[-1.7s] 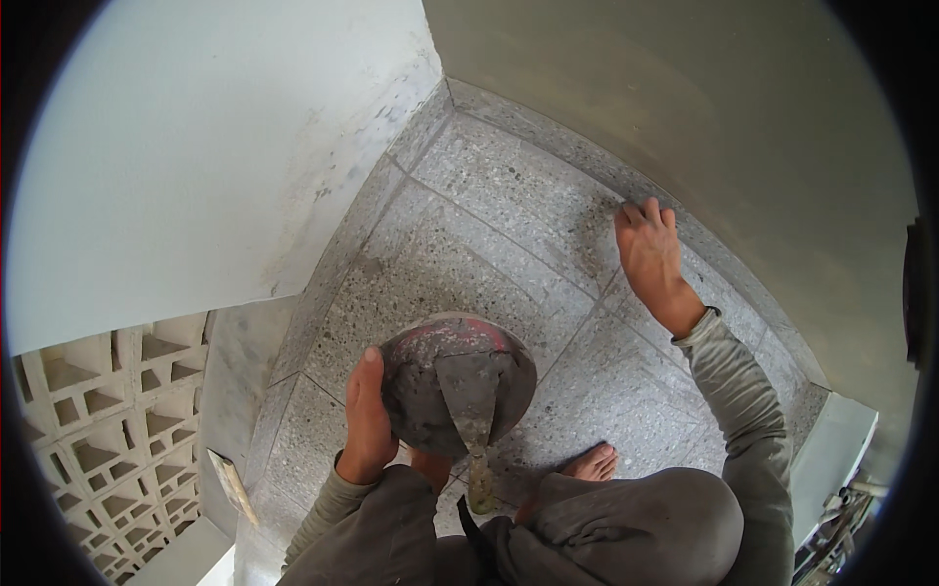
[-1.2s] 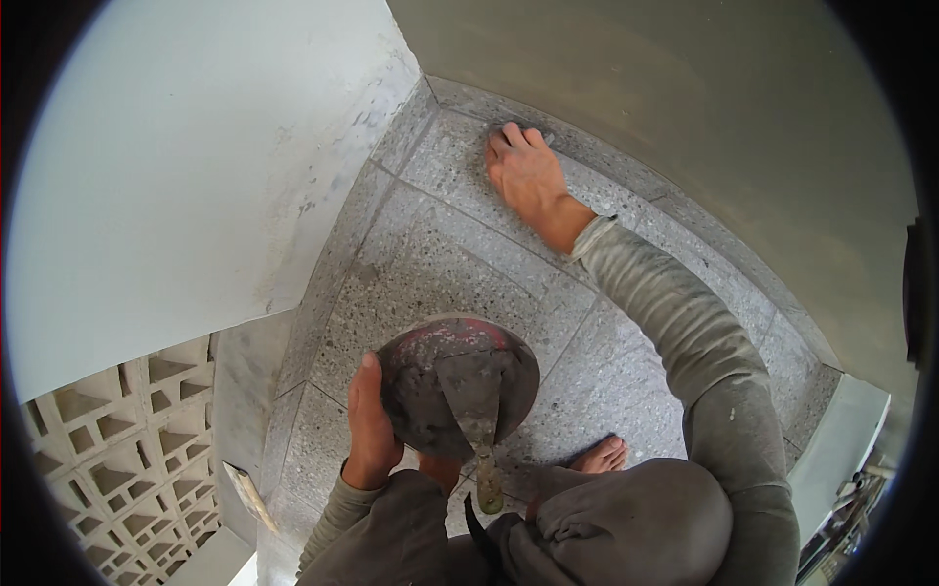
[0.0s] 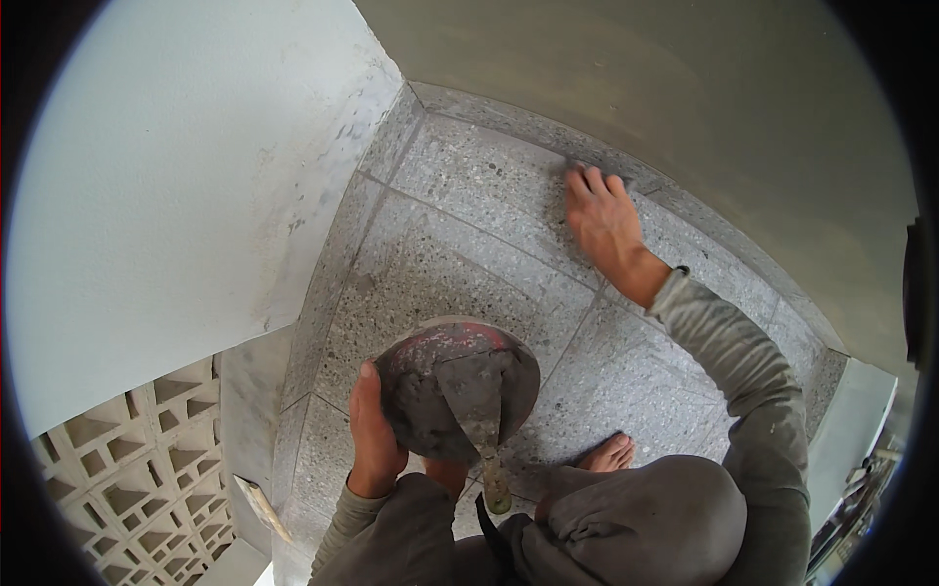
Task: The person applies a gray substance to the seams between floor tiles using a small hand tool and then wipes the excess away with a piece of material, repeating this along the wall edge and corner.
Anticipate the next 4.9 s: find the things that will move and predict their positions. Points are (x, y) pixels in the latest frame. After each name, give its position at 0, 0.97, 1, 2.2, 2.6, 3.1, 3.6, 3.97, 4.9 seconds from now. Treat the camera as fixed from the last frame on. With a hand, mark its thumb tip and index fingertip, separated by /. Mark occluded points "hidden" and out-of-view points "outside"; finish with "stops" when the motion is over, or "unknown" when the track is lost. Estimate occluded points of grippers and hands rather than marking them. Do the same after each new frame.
round bowl of gray grout with putty knife: (456, 388) (435, 396) (435, 397) (397, 391) (405, 323) (437, 323) (467, 340) (473, 344) (426, 381)
small gray rubber grout spreader: (591, 171) (525, 160) (517, 158) (436, 125) (535, 328) (583, 344) (537, 353) (550, 366) (442, 130)
left hand: (365, 359)/(408, 350) (345, 373)/(390, 358) (346, 373)/(390, 358) (313, 375)/(352, 356) (315, 304)/(360, 280) (340, 288)/(391, 268) (390, 282)/(430, 286) (395, 291)/(433, 289) (348, 353)/(383, 347)
right hand: (587, 210)/(578, 181) (532, 174)/(524, 163) (517, 168)/(509, 157) (434, 126)/(439, 112) (536, 321)/(517, 295) (608, 356)/(581, 345) (571, 351)/(540, 339) (564, 367)/(537, 351) (439, 119)/(455, 120)

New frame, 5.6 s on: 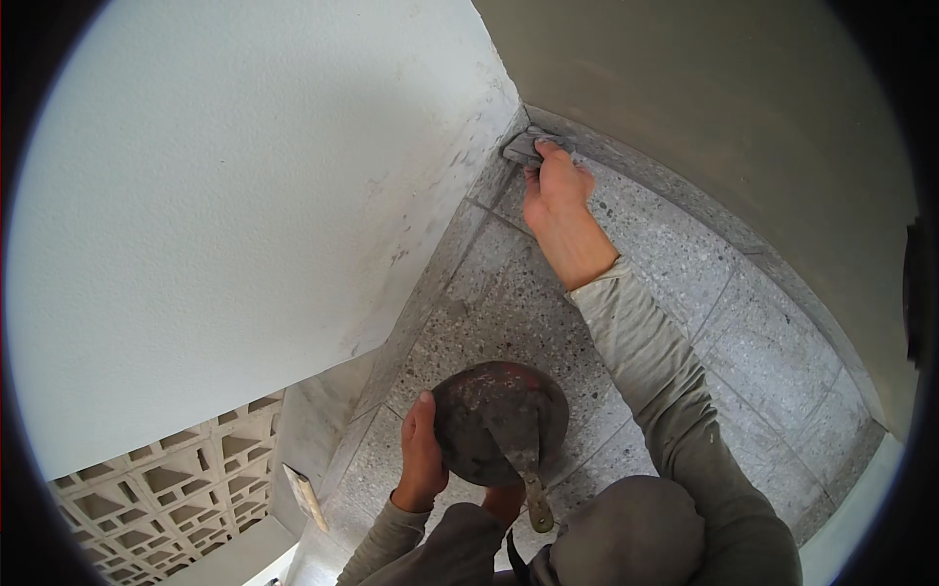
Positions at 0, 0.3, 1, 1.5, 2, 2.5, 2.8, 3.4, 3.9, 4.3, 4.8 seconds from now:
round bowl of gray grout with putty knife: (499, 422) (500, 413) (512, 411) (558, 390) stops
small gray rubber grout spreader: (534, 146) (530, 145) (565, 172) (550, 309) (575, 351) (661, 370) (692, 412) (709, 436) stops
left hand: (423, 387)/(458, 386) (423, 388)/(458, 386) (430, 375)/(461, 371) (464, 338)/(452, 317) (551, 336)/(548, 299) (525, 160)/(528, 158) (522, 129)/(521, 130) (511, 115)/(513, 118) (514, 112)/(513, 115) (513, 109)/(513, 113) (520, 119)/(524, 123)
right hand: (537, 135)/(556, 143) (533, 134)/(549, 135) (549, 176)/(565, 156) (557, 301)/(562, 258) (574, 355)/(589, 316) (660, 373)/(675, 342) (696, 417)/(711, 392) (718, 444)/(732, 423) stops

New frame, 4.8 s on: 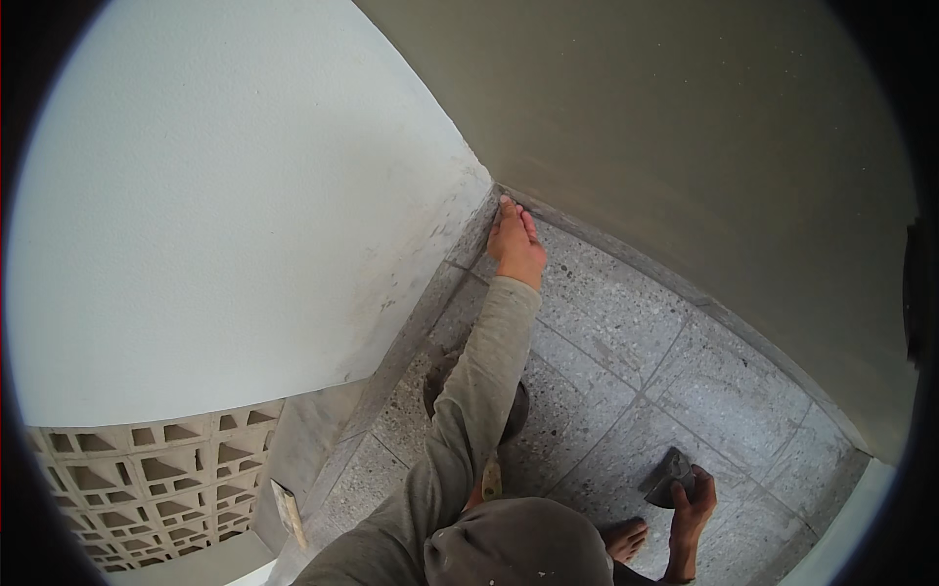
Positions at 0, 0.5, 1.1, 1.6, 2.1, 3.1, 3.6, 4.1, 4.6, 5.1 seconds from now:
left hand: (500, 190)/(504, 192) (504, 212)/(509, 207) (518, 209)/(501, 188) (523, 220)/(524, 214) (507, 195)/(510, 197) (513, 226)/(504, 213) (525, 236)/(495, 190) (522, 239)/(501, 194) (519, 230)/(494, 185) (521, 236)/(505, 197)

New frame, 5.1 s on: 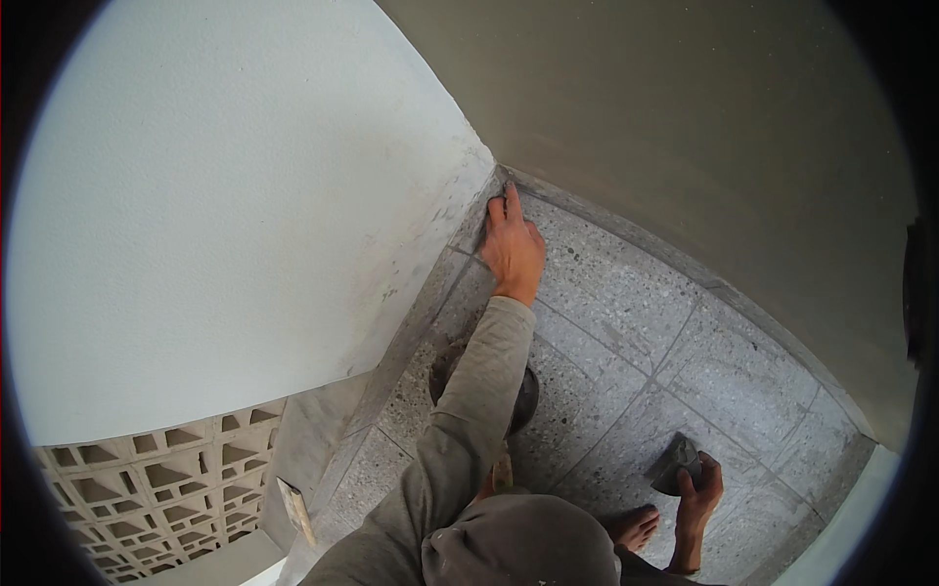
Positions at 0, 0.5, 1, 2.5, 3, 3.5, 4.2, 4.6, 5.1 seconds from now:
small gray rubber grout spreader: (675, 463) (678, 465) (674, 465) (675, 464) (675, 464) (656, 428) (693, 420) (693, 434) (691, 440)
left hand: (528, 220)/(510, 180) (533, 219)/(515, 199) (533, 201)/(532, 199) (522, 213)/(523, 209) (521, 194)/(522, 185) (602, 343)/(624, 336) (546, 242)/(527, 207) (541, 216)/(514, 191) (540, 215)/(531, 199)
right hand: (683, 471)/(699, 453) (685, 471)/(700, 453) (683, 471)/(699, 454) (683, 470)/(700, 453) (684, 471)/(700, 453) (668, 428)/(669, 406) (707, 421)/(707, 391) (704, 434)/(707, 407) (704, 440)/(707, 415)

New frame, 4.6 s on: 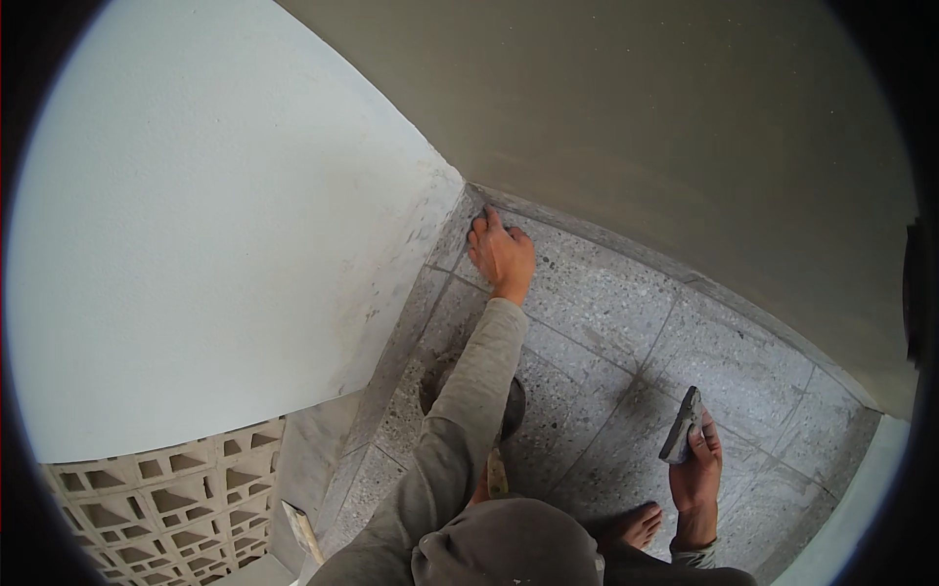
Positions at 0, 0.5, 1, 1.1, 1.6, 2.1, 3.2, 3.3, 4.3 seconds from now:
left hand: (510, 228)/(483, 206) (510, 227)/(500, 212) (489, 206)/(485, 200) (489, 206)/(484, 199) (485, 201)/(475, 188) (502, 216)/(482, 198) (476, 213)/(479, 204) (475, 214)/(478, 204) (540, 324)/(553, 305)

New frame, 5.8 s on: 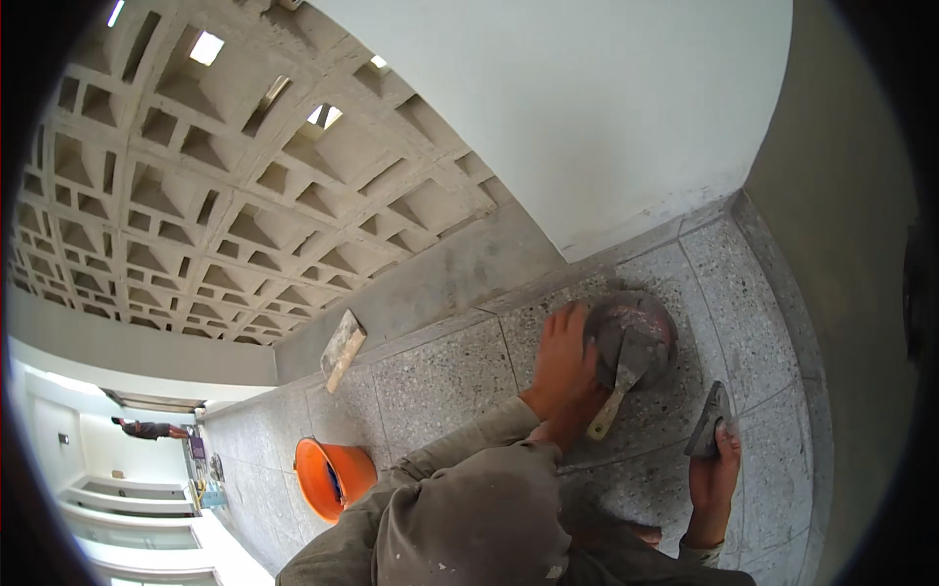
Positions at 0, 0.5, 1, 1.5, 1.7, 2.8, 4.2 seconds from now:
round bowl of gray grout with putty knife: (631, 340) (610, 330) (664, 336) (741, 402) (767, 488) outside outside
small gray rubber grout spreader: (710, 422) (693, 436) (716, 506) (719, 567) (728, 581) outside outside
left hand: (595, 343)/(589, 309) (572, 322)/(578, 317) (659, 301)/(662, 305) (772, 365)/(760, 364) (806, 448)/(788, 451) outside outside
right hand: (723, 420)/(720, 398) (707, 439)/(713, 422) (720, 511)/(726, 501) (720, 574)/(724, 567) outside/(729, 583) outside outside

